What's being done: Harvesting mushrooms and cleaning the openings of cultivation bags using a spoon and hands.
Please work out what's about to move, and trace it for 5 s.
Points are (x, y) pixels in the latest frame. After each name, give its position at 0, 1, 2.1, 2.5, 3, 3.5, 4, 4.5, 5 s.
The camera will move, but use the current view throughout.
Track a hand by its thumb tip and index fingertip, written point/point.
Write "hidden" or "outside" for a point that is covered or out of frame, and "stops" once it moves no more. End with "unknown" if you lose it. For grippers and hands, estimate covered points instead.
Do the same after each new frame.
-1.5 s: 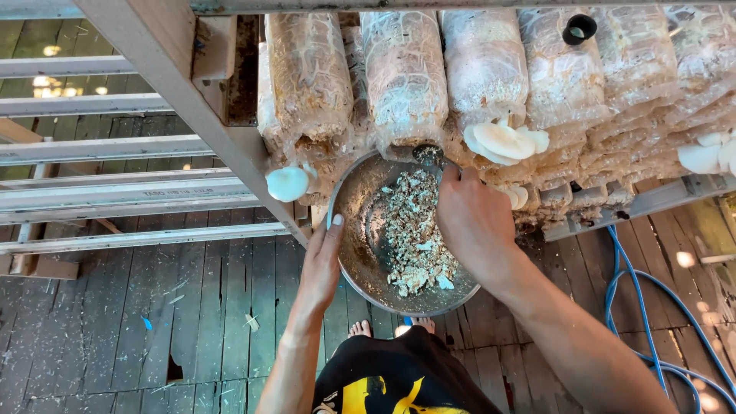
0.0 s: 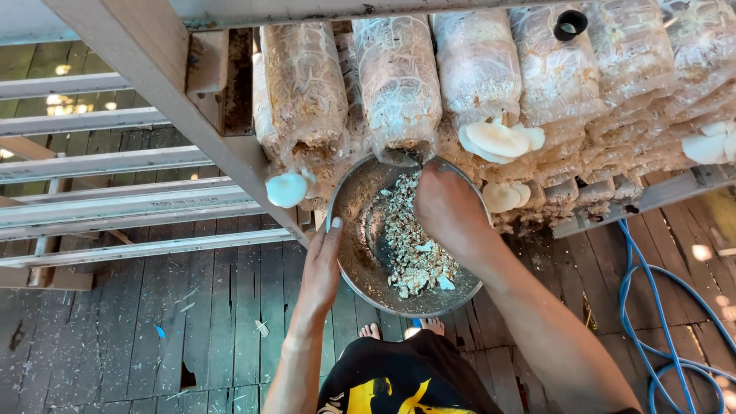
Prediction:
metal spoon: (421, 163) (426, 178) (412, 166) (408, 164) (425, 177) (438, 184) (434, 178) (427, 176) (424, 170)
right hand: (421, 196)/(431, 185) (446, 188)/(438, 188) (424, 179)/(425, 195) (419, 178)/(417, 198) (435, 199)/(421, 200) (449, 192)/(442, 188) (445, 189)/(439, 191) (449, 188)/(433, 186) (453, 185)/(430, 178)

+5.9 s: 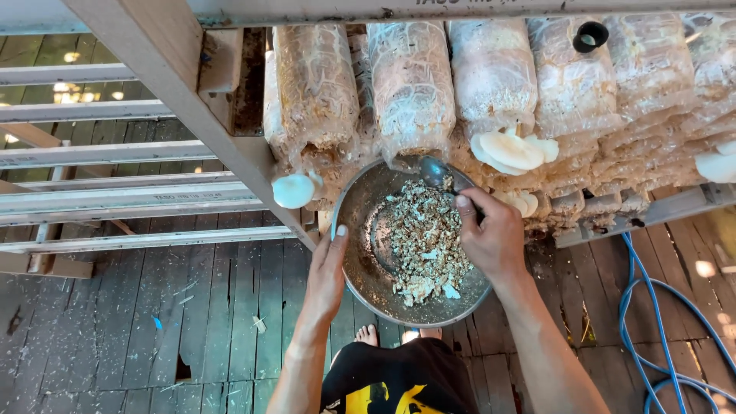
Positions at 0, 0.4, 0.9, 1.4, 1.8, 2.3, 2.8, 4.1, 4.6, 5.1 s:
metal spoon: (450, 189) (445, 185) (446, 185) (451, 191) (433, 188) (435, 185) (432, 184) (436, 182) (429, 184) (426, 184)
left hand: (344, 224)/(343, 211) (346, 219)/(340, 212) (345, 216)/(337, 210) (344, 217)/(340, 207) (343, 225)/(338, 214) (346, 215)/(343, 206) (353, 212)/(349, 206) (353, 210)/(352, 198) stops
right hand: (462, 202)/(449, 205) (454, 197)/(442, 204) (457, 196)/(446, 205) (460, 203)/(447, 214) (421, 217)/(414, 210) (422, 203)/(414, 196) (419, 205)/(413, 200) (422, 202)/(416, 200) (416, 206)/(407, 201) (414, 207)/(405, 205)

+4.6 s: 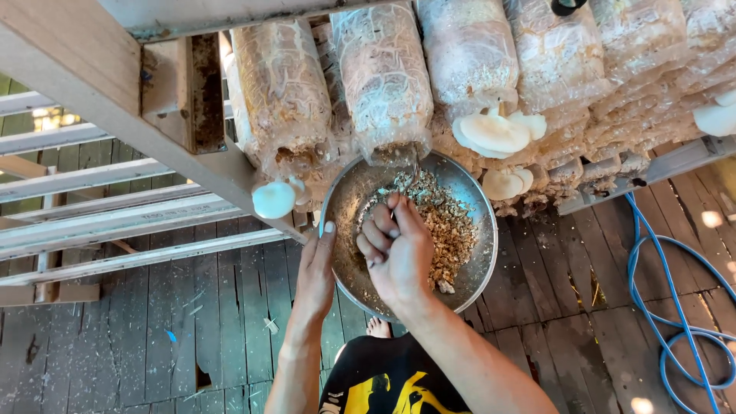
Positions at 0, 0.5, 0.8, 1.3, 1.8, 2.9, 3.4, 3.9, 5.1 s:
metal spoon: (413, 178) (410, 178) (407, 181) (430, 190) (422, 180) (427, 175) (432, 178) (439, 182) (421, 163)
left hand: (335, 220)/(335, 202) (336, 220)/(339, 204) (336, 217)/(334, 208) (327, 224)/(331, 206) (328, 227)/(332, 211) (324, 230)/(327, 210) (323, 231)/(328, 212) (324, 230)/(328, 210) (331, 229)/(333, 210)
right hand: (403, 203)/(391, 200) (401, 204)/(390, 203) (401, 201)/(391, 198) (442, 212)/(430, 210) (447, 193)/(442, 188) (445, 189)/(436, 186) (455, 187)/(448, 183) (464, 191)/(458, 183) (454, 187)/(460, 191)

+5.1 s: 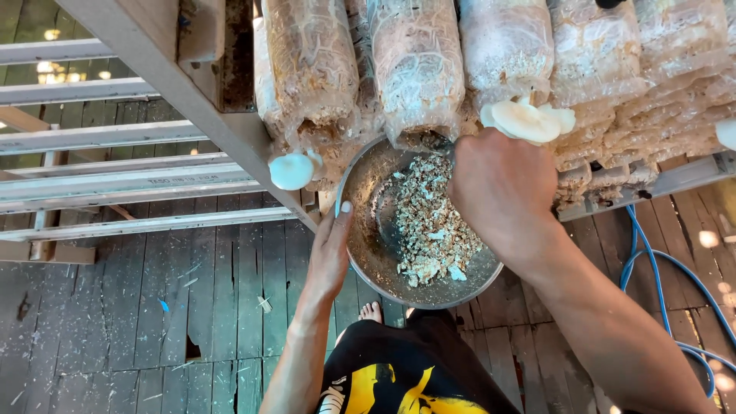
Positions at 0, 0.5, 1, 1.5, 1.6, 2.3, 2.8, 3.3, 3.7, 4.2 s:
metal spoon: (445, 148) (457, 161) (458, 191) (437, 189) (436, 190) (434, 181) (425, 176) (430, 175) (427, 176) (449, 163)
right hand: (476, 175)/(481, 180) (484, 178)/(495, 177) (451, 217)/(444, 206) (429, 204)/(440, 184) (428, 201)/(442, 181) (420, 214)/(438, 185) (407, 217)/(420, 190) (414, 206)/(428, 181) (409, 220)/(418, 195) (463, 175)/(449, 189)

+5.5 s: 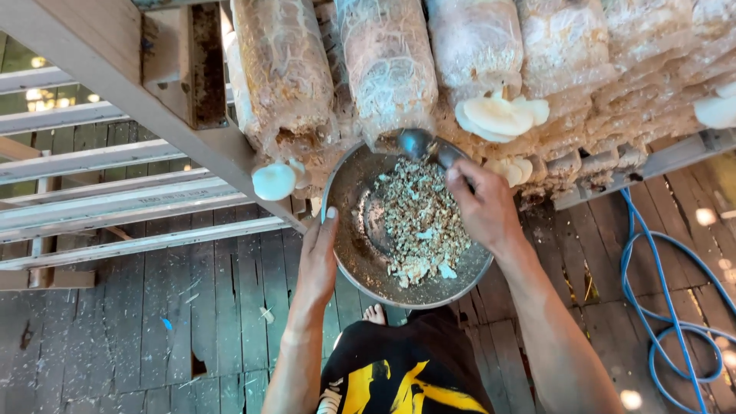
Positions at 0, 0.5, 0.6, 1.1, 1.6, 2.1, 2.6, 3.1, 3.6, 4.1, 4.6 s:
metal spoon: (440, 160) (423, 160) (429, 172) (428, 160) (425, 168) (415, 166) (424, 164) (419, 158) stops
right hand: (454, 180)/(447, 197) (433, 173)/(432, 187) (439, 185)/(441, 202) (439, 173)/(436, 191) (428, 189)/(435, 200) (421, 192)/(422, 192) (429, 181)/(435, 194) (424, 185)/(428, 184) (421, 184)/(426, 195) (421, 195)/(424, 194) (424, 186)/(427, 182)

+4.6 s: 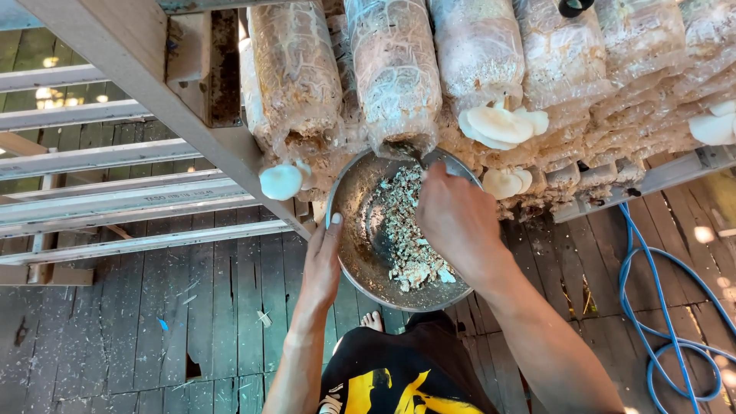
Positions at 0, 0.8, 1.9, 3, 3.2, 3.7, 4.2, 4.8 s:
metal spoon: (421, 164) (424, 171) (423, 169) (432, 169) (437, 163) (437, 171) (433, 196) (417, 162)
right hand: (428, 188)/(432, 185) (431, 194)/(438, 197) (426, 189)/(436, 194) (442, 201)/(447, 201) (449, 183)/(453, 194) (454, 205)/(449, 184) (449, 225)/(442, 198) (432, 186)/(421, 178)

